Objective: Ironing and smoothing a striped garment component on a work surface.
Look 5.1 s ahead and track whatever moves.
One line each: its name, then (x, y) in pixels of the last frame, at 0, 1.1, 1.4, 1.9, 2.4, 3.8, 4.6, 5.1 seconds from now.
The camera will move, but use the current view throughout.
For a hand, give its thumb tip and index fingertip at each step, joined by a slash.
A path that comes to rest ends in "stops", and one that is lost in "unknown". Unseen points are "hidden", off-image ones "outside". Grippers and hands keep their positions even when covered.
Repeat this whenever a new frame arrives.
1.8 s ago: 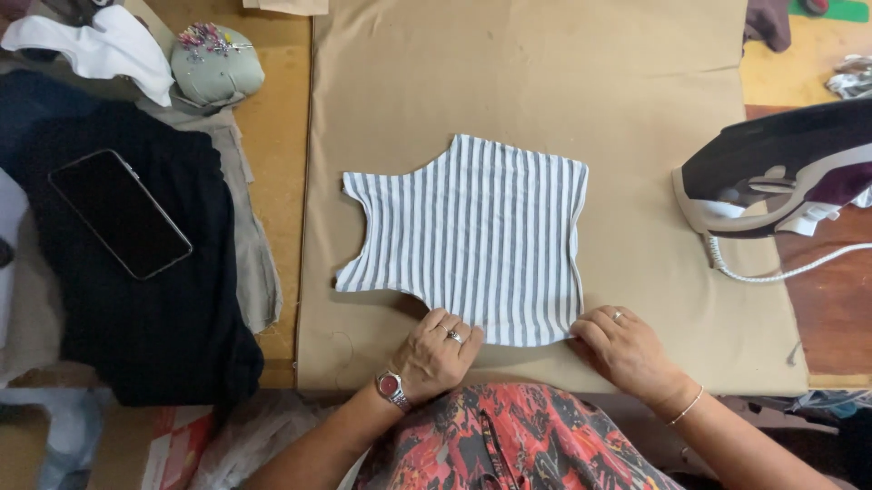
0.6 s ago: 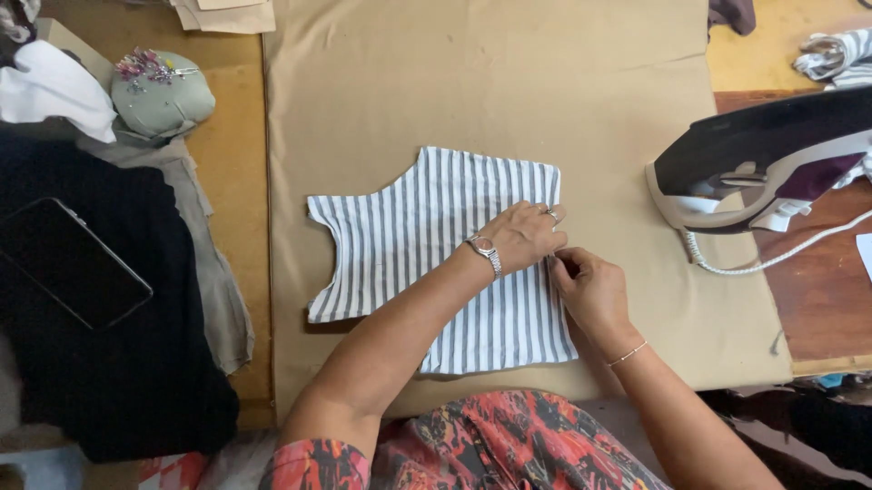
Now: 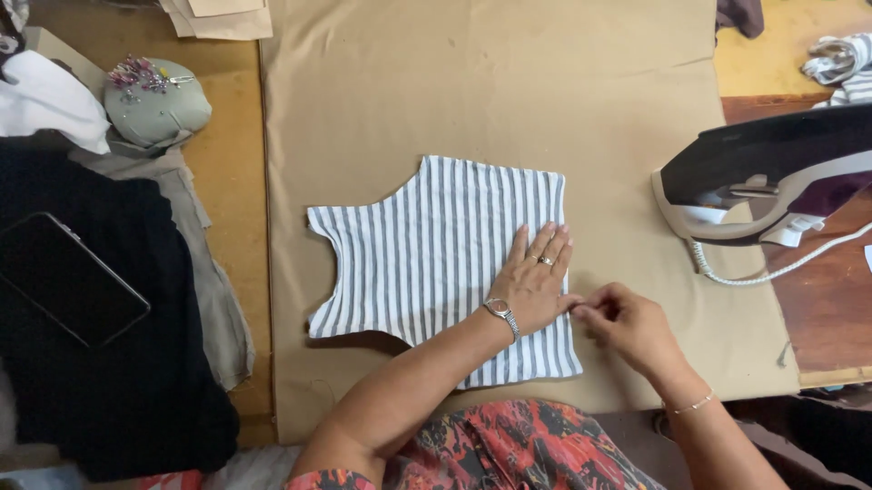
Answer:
white and grey striped sleeveless top: (456, 271) (454, 271) (425, 259) (334, 336) (452, 274) (446, 270) (439, 267) (438, 267)
purple and white steam iron: (766, 180) (766, 180) (766, 180) (766, 180) (766, 180) (742, 181) (607, 303) (558, 221)
left hand: (583, 298)/(569, 244) (557, 363)/(563, 341) (442, 284)/(464, 296) (38, 257)/(81, 269) (487, 156)/(474, 154) (494, 176)/(507, 179) (493, 142)/(483, 142) (481, 145)/(473, 137)
right hand: (577, 314)/(588, 311) (567, 293)/(541, 269) (551, 241)/(540, 213) (570, 316)/(567, 316) (568, 330)/(563, 307) (761, 211)/(799, 205) (576, 294)/(623, 282) (521, 198)/(560, 187)

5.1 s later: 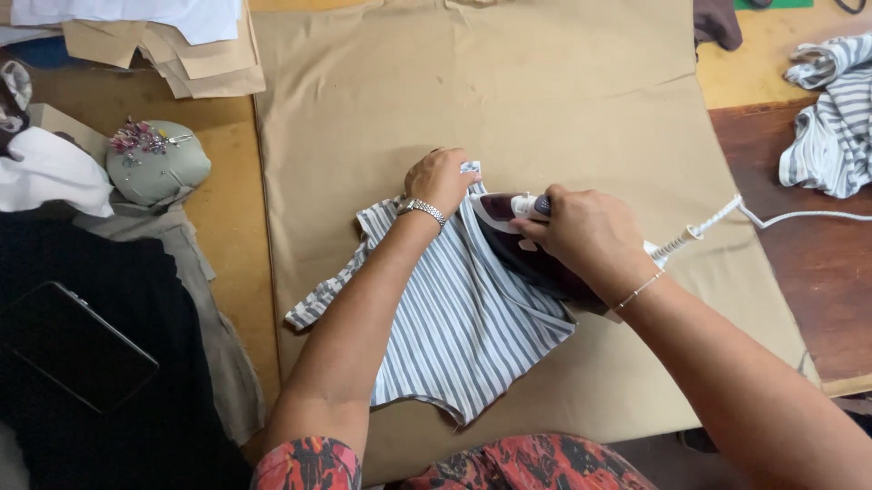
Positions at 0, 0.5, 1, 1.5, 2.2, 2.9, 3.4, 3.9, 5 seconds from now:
purple and white steam iron: (559, 248) (537, 227) (537, 222) (549, 243) (590, 295) (614, 318) (676, 200) (702, 141) (706, 168)
left hand: (476, 176)/(467, 169) (412, 198)/(405, 195) (393, 202)/(394, 194) (390, 195)/(383, 196) (389, 198)/(382, 199) (389, 197)/(380, 202) (389, 196)/(381, 203) (390, 193)/(381, 202) (385, 198)/(380, 195)
right hand: (520, 229)/(557, 214) (504, 206)/(541, 191) (499, 197)/(538, 186) (512, 227)/(545, 208) (565, 293)/(592, 269) (598, 319)/(612, 282) (681, 173)/(726, 192) (737, 154)/(708, 185) (560, 303)/(559, 289)

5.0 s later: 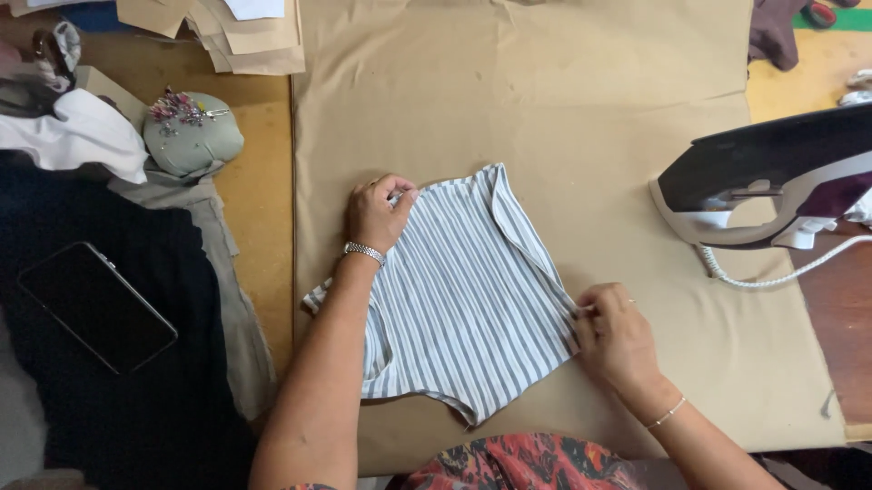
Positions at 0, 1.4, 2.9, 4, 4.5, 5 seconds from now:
white and grey striped sleeveless top: (454, 295) (428, 103) (471, 259) (474, 253) (476, 272) (473, 249)
purple and white steam iron: (766, 184) (766, 184) (766, 184) (766, 184) (711, 183) (585, 375)
left hand: (415, 193)/(410, 190) (311, 122)/(293, 94) (456, 360)/(445, 358) (553, 411)/(558, 364) (331, 311)/(323, 301) (339, 263)/(332, 272)
right hand: (584, 317)/(584, 303) (766, 70)/(864, 48) (595, 352)/(590, 347) (725, 270)/(764, 272) (707, 228)/(695, 189) (570, 371)/(578, 320)

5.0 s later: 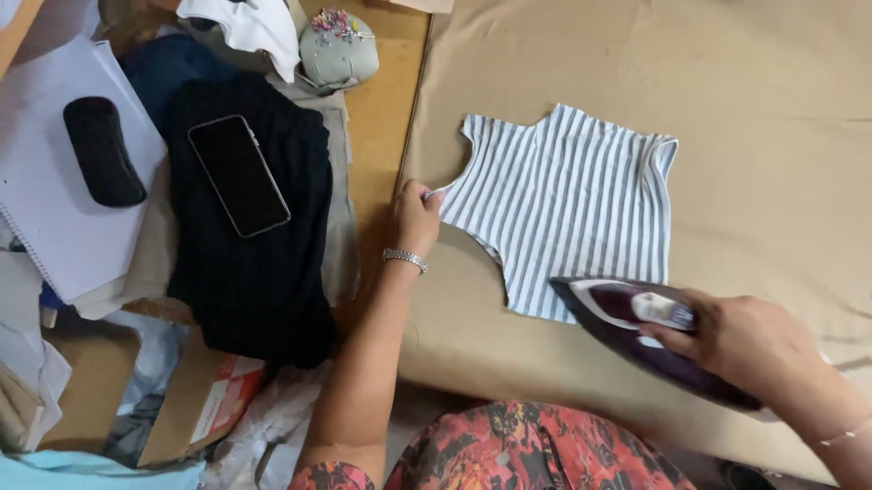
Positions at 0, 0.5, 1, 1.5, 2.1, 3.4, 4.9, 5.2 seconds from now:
white and grey striped sleeveless top: (565, 211) (562, 203) (551, 226) (554, 225) (554, 231) (560, 222) (559, 207) (558, 209)
purple and white steam iron: (661, 338) (566, 262) (669, 320) (677, 234) (685, 176) (605, 149) (481, 203) (479, 206)
left hand: (437, 194)/(430, 202) (430, 203)/(417, 201) (608, 156)/(616, 144) (693, 132)/(685, 129) (577, 119)/(565, 110) (458, 111)/(450, 106) (413, 222)/(406, 216) (419, 236)/(419, 219)
right hand: (646, 331)/(661, 293) (543, 252)/(583, 250) (654, 320)/(691, 334) (643, 236)/(687, 251) (678, 189)/(728, 197) (602, 165)/(619, 141) (463, 202)/(489, 190) (462, 201)/(492, 184)

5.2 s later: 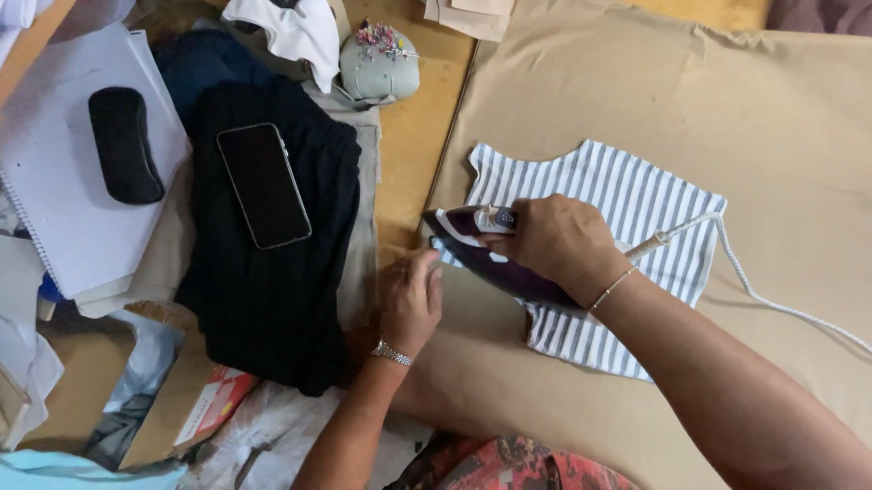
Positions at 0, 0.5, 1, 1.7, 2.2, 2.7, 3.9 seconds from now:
purple and white steam iron: (515, 259) (554, 272) (522, 211) (667, 233) (721, 255) (645, 333) (763, 395)
right hand: (492, 243)/(523, 227) (546, 250)/(580, 231) (504, 181)/(542, 169) (641, 191)/(686, 206) (691, 208)/(736, 235) (607, 298)/(634, 299) (733, 347)/(781, 370)

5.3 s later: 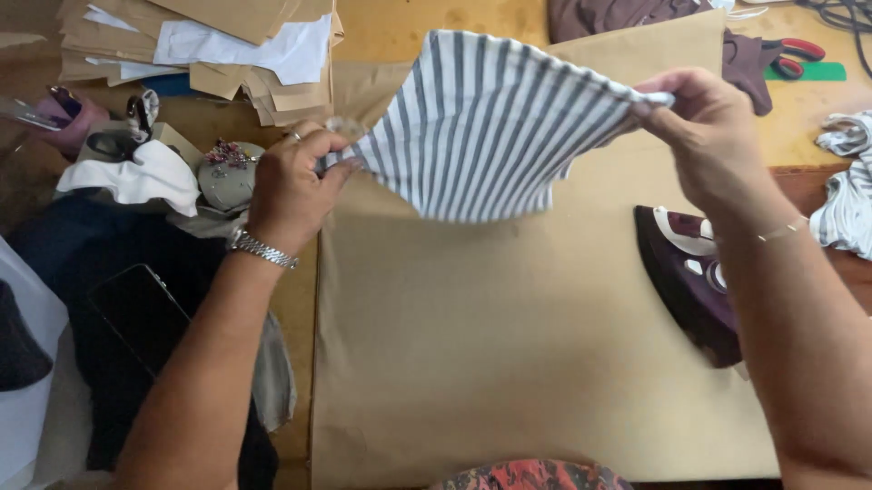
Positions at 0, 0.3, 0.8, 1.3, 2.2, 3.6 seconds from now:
white and grey striped sleeveless top: (497, 122) (501, 239) (503, 306) stops
purple and white steam iron: (695, 283) (695, 283) (695, 283) (669, 345) (594, 326) (501, 288)
left hand: (359, 160)/(346, 148) (382, 268)/(394, 276) (477, 414)/(469, 388) (459, 336)/(445, 292) (453, 314)/(434, 268) (367, 253)/(360, 250)
right hand: (634, 105)/(645, 95) (641, 301)/(627, 305) (690, 252)/(750, 206) (678, 284)/(662, 264) (594, 288)/(611, 262) (500, 286)/(501, 251)

